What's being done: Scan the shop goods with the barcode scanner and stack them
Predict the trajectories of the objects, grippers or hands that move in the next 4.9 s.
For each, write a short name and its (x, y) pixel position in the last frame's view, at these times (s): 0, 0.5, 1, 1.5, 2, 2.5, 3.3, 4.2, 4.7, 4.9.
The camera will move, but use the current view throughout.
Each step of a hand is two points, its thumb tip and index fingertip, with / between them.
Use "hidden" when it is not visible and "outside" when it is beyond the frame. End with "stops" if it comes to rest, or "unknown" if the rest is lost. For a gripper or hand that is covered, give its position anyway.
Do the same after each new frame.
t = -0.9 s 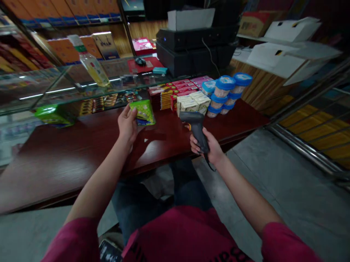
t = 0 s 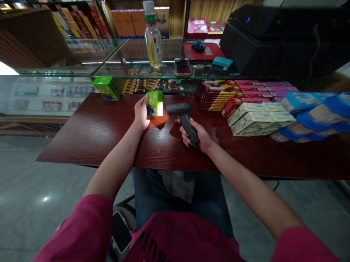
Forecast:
black barcode scanner: (185, 121) (187, 121) (188, 120) (187, 121) (188, 119) (254, 138) (272, 150) (204, 123) (202, 127) (201, 124)
green box: (155, 103) (149, 105) (145, 104) (104, 97) (102, 90) stops
cream-white carton: (249, 124) (249, 124) (249, 124) (249, 124) (249, 124) (249, 124) (215, 122) (173, 106) stops
left hand: (148, 93)/(151, 96) (144, 96)/(141, 91) (155, 110)/(132, 92) (118, 103)/(94, 94) (118, 95)/(85, 89) (209, 117)/(206, 93) (219, 123)/(213, 107) (176, 108)/(169, 96) (176, 98)/(169, 102) (175, 98)/(167, 103)
right hand: (187, 117)/(184, 127) (189, 116)/(187, 126) (189, 116)/(184, 124) (188, 118)/(185, 126) (191, 116)/(188, 125) (263, 142)/(242, 142) (281, 147)/(259, 151) (206, 120)/(200, 127) (207, 125)/(201, 131) (206, 124)/(199, 130)

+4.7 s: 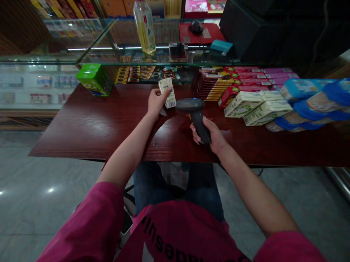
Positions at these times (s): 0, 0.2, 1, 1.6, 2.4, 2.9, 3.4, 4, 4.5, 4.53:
black barcode scanner: (196, 117) (195, 114) (200, 110) (192, 107) (183, 104) (184, 104) (209, 112) (292, 146) (234, 119) (227, 117)
cream-white carton: (168, 93) (167, 93) (166, 97) (159, 99) (97, 96) (89, 88) stops
cream-white carton: (242, 104) (242, 104) (242, 104) (242, 104) (242, 104) (242, 104) (242, 104) (244, 104) (189, 102) (184, 99)
left hand: (170, 87)/(163, 92) (170, 87)/(162, 93) (161, 98)/(166, 97) (153, 97)/(154, 91) (108, 98)/(89, 94) (102, 91)/(80, 84) (149, 97)/(136, 72) (247, 107)/(247, 92) (190, 101)/(186, 79) (185, 99)/(180, 77)
right hand: (200, 116)/(195, 121) (200, 115)/(194, 120) (205, 107)/(197, 115) (195, 102)/(191, 109) (185, 101)/(181, 107) (186, 100)/(181, 106) (210, 117)/(206, 117) (280, 151)/(279, 147) (229, 126)/(228, 123) (223, 122)/(222, 121)

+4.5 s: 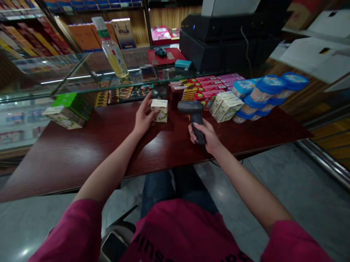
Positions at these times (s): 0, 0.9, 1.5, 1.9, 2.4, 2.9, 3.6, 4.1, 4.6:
black barcode scanner: (196, 119) (173, 112) (167, 118) (165, 120) (172, 116) (171, 115) (170, 118) stops
cream-white carton: (160, 111) (145, 110) (143, 106) (143, 106) (142, 109) (140, 109) (111, 116) (64, 124) (55, 123)
left hand: (160, 110)/(153, 93) (146, 119)/(147, 110) (147, 107)/(138, 105) (147, 106)/(139, 104) (137, 114)/(138, 110) (142, 110)/(133, 101) (122, 118)/(102, 115) (80, 126)/(53, 121) (73, 124)/(48, 117)
right hand: (193, 124)/(194, 123) (170, 115)/(173, 116) (167, 120)/(169, 122) (163, 124)/(164, 124) (170, 116)/(172, 119) (170, 115)/(171, 118) (168, 118)/(168, 120) stops

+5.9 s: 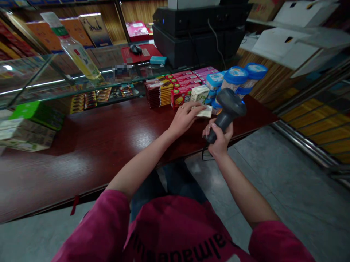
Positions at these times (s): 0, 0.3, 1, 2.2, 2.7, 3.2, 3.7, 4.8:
black barcode scanner: (225, 113) (206, 110) (141, 115) (144, 112) (143, 113) (112, 127) (84, 144) (208, 113)
cream-white carton: (204, 111) (172, 113) (115, 109) (119, 112) (112, 108) (87, 125) (20, 151) (14, 149)
left hand: (198, 114)/(206, 107) (167, 115)/(167, 102) (115, 110)/(105, 99) (116, 116)/(116, 109) (126, 110)/(100, 100) (98, 129)/(75, 128) (42, 153)/(4, 153) (187, 103)/(184, 86)
right hand: (210, 123)/(218, 120) (196, 122)/(200, 117) (138, 121)/(143, 118) (139, 120)/(145, 116) (138, 121)/(145, 117) (107, 137)/(117, 131) (77, 156)/(91, 147) (198, 121)/(205, 117)

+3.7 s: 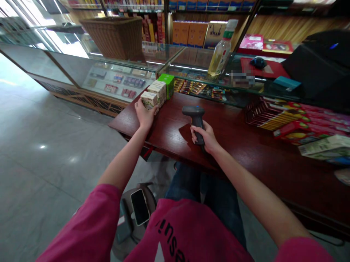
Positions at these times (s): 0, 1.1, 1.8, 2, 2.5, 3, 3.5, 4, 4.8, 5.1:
black barcode scanner: (197, 122) outside (348, 165) (274, 131) (245, 123) (239, 125) (243, 124) (249, 124) stops
cream-white carton: (325, 148) (325, 148) (260, 126) (217, 100) (211, 103) (212, 103) (213, 104) (211, 103) (206, 105) (181, 115)
left hand: (155, 108)/(145, 98) (314, 144)/(326, 125) (264, 133)/(259, 120) (224, 103)/(216, 94) (217, 107)/(214, 98) (219, 102)/(212, 104) (217, 104)/(212, 99) (213, 113)/(211, 97) (213, 110)/(201, 100) (187, 121)/(176, 111)
right hand: (190, 127)/(195, 126) (336, 176)/(344, 178) (324, 167)/(327, 164) (266, 135)/(266, 133) (241, 128)/(240, 127) (239, 128)/(235, 127) (242, 127)/(239, 129) (247, 125)/(243, 125) (246, 125)/(241, 125) (245, 126)/(240, 125)

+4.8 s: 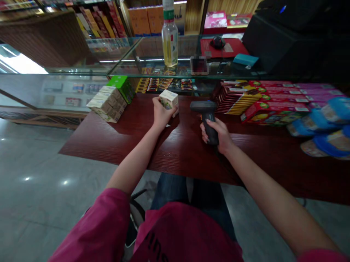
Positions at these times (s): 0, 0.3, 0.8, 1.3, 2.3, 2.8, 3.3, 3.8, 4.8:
black barcode scanner: (208, 118) (208, 120) (208, 121) (218, 122) (257, 130) (204, 115) (207, 115) (206, 116) (169, 112)
cream-white carton: (169, 102) (142, 121) (101, 117) (99, 117) (95, 117) stops
brown and yellow chocolate bar: hidden hidden hidden hidden (227, 92) (187, 101) (187, 99) (176, 107) (144, 96)
left hand: (178, 107)/(163, 97) (150, 126)/(134, 118) (110, 123)/(89, 117) unknown
right hand: (205, 120)/(204, 119) (204, 122)/(203, 120) (204, 123)/(203, 120) (214, 125)/(212, 122) (252, 135)/(246, 129) (200, 118)/(199, 118) (204, 117)/(203, 119) (203, 118)/(203, 120) (168, 113)/(170, 113)

